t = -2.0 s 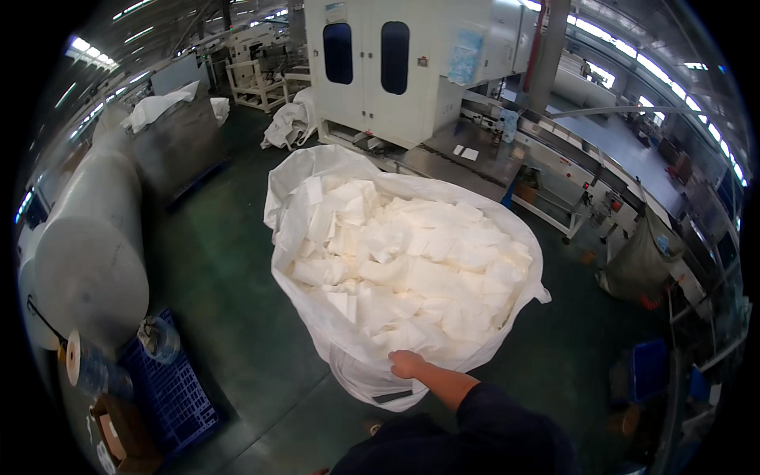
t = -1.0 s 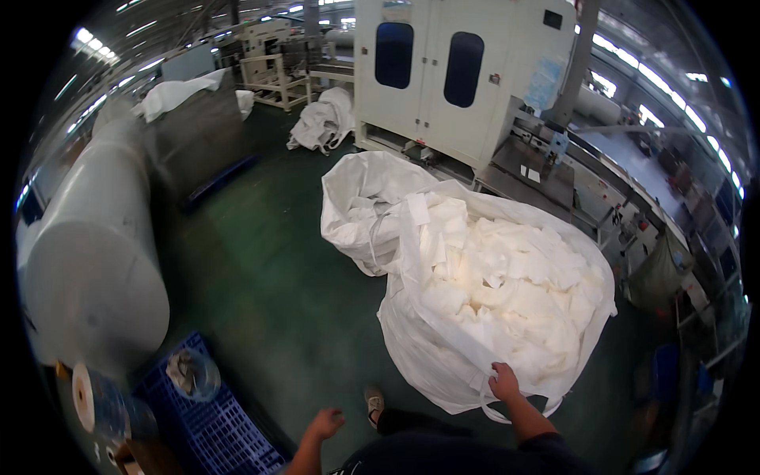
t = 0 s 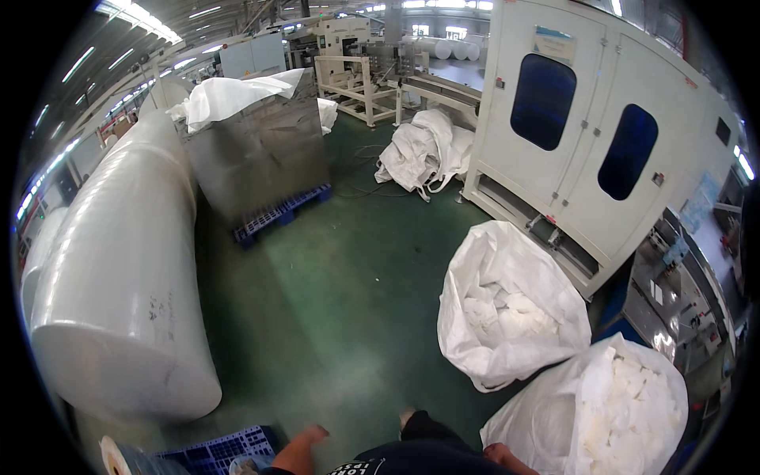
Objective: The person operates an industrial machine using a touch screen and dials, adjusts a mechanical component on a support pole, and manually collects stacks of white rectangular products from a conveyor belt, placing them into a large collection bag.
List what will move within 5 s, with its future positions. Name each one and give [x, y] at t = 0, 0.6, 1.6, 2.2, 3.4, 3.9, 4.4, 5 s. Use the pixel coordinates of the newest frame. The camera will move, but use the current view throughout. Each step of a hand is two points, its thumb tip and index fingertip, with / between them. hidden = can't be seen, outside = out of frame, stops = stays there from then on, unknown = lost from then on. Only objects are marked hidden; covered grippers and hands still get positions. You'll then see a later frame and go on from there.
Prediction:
left hand: [329, 439]/[333, 436] [319, 338]/[318, 341] [336, 186]/[334, 191] [354, 119]/[353, 121] [379, 107]/[378, 110] stops
right hand: [481, 458]/[480, 458] [429, 266]/[429, 267] [411, 164]/[412, 168] [394, 158]/[394, 160] [419, 80]/[421, 81] stops

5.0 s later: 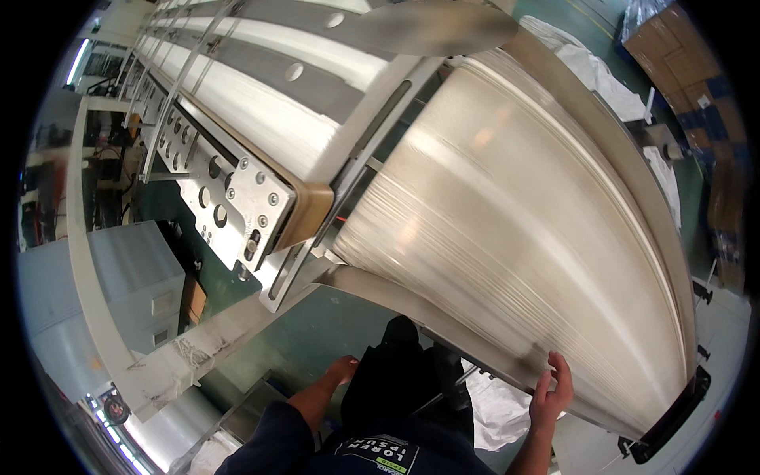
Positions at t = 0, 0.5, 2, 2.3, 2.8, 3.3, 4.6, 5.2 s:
left hand: [359, 365]/[357, 364] [350, 369]/[350, 369] [359, 367]/[359, 368] [363, 366]/[362, 366] [353, 371]/[352, 371] [351, 365]/[348, 367] [492, 456]/[494, 450] outside
right hand: [548, 373]/[556, 354] [580, 345]/[593, 313] [648, 349]/[661, 342] [591, 316]/[616, 285] [478, 189]/[481, 151] [566, 328]/[582, 321] outside outside

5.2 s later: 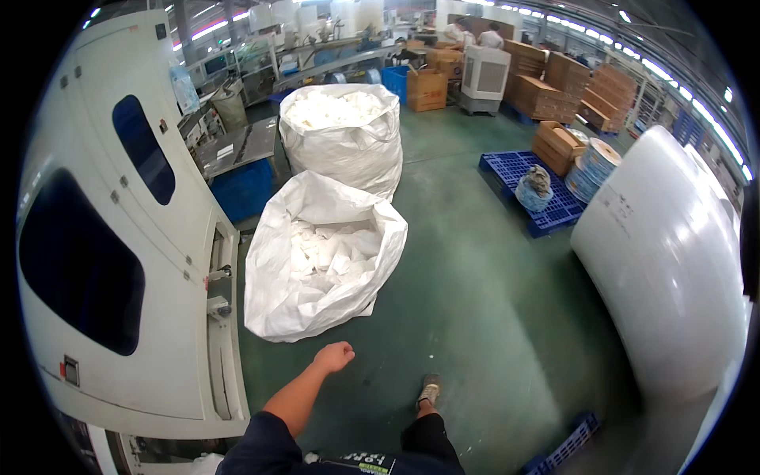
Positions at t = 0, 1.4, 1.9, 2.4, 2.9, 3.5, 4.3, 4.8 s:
left hand: [352, 354]/[350, 352] [385, 96]/[384, 98] [340, 84]/[337, 86] [318, 89]/[315, 91] [258, 88]/[253, 88] [207, 123]/[202, 126] [177, 148]/[176, 147] [179, 135]/[176, 134]
right hand: outside [449, 82]/[450, 84] [409, 100]/[411, 103] [324, 77]/[323, 78] [284, 97]/[282, 99] [191, 118]/[185, 120] [164, 157]/[158, 158] [163, 142]/[160, 148]

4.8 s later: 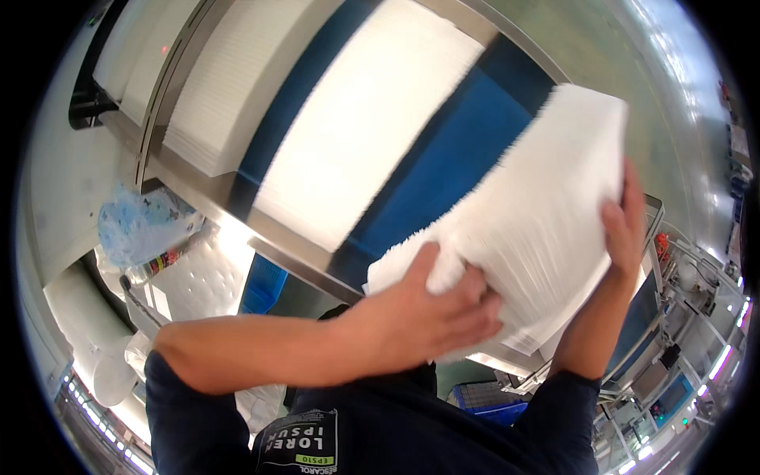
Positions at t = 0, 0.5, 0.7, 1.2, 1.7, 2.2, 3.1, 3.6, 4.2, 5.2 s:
stack of white folded tissues: [522, 226] [225, 360] [222, 386] hidden hidden hidden hidden hidden hidden [176, 371]
stack of white folded tissues: [362, 125] [362, 125] [362, 125] [362, 125] [362, 125] [536, 244] [595, 308] [478, 392] [287, 427] [244, 426]
left hand: [443, 330]/[499, 322] [260, 407]/[257, 410] [252, 427]/[248, 423] [245, 409]/[230, 409] [447, 425]/[468, 426] [562, 351]/[589, 336] [584, 382]/[597, 391] outside outside [241, 463]/[229, 452]
right hand: [600, 203]/[611, 151] [218, 373]/[185, 324] [192, 403]/[174, 385] [257, 413]/[240, 411] [617, 355]/[629, 344] [626, 283]/[641, 265] [656, 361]/[676, 330] outside outside [193, 433]/[194, 418]

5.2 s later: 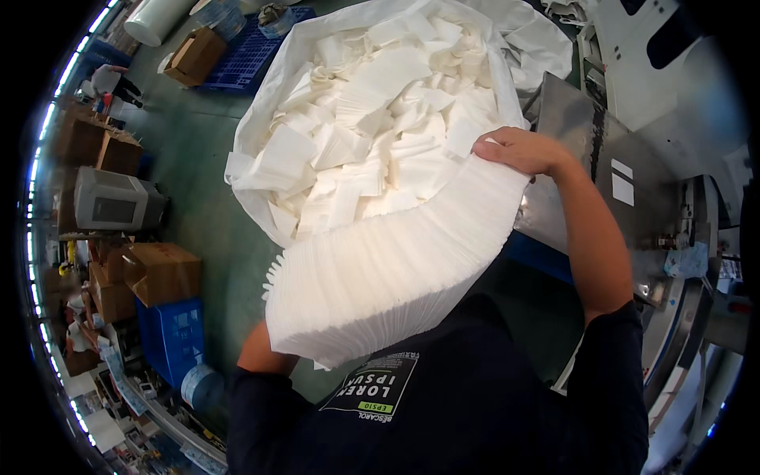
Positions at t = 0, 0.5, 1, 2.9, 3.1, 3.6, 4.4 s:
stack of white folded tissues: [398, 267] [394, 150] [394, 150] hidden hidden hidden hidden
left hand: [345, 300]/[380, 252] [352, 212]/[355, 179] [468, 282]/[486, 266] [676, 356]/[679, 351] [685, 335]/[689, 331] [717, 246]/[720, 239] [701, 204]/[701, 191]
right hand: [472, 148]/[474, 157] [456, 157]/[465, 131] [513, 349]/[527, 334] [655, 384]/[654, 383] [652, 380]/[650, 380] [644, 389]/[642, 389] [644, 395]/[638, 397]

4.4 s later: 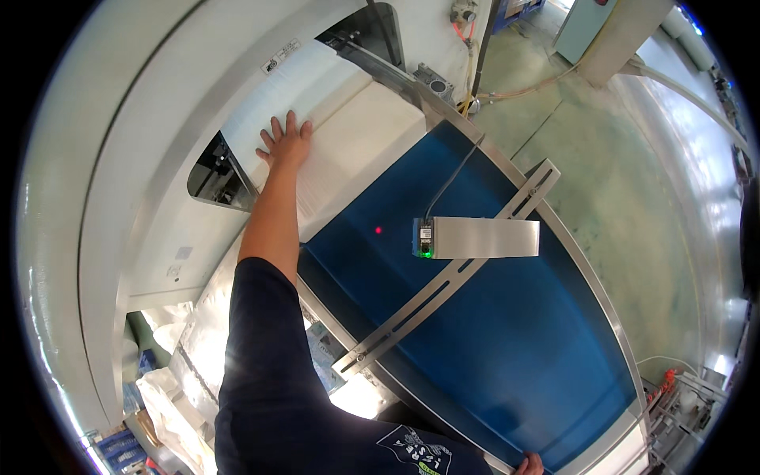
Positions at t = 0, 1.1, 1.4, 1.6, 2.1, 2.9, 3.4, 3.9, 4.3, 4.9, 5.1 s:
left hand: [308, 124]/[289, 113] [463, 398]/[471, 384] [461, 393]/[470, 381] [459, 393]/[469, 382] [458, 395]/[468, 385] [467, 403]/[474, 395] stops
right hand: [524, 459]/[525, 456] [524, 449]/[527, 445] [531, 451]/[533, 447] [530, 449]/[532, 444] [529, 449]/[532, 444] [535, 450]/[537, 446] stops

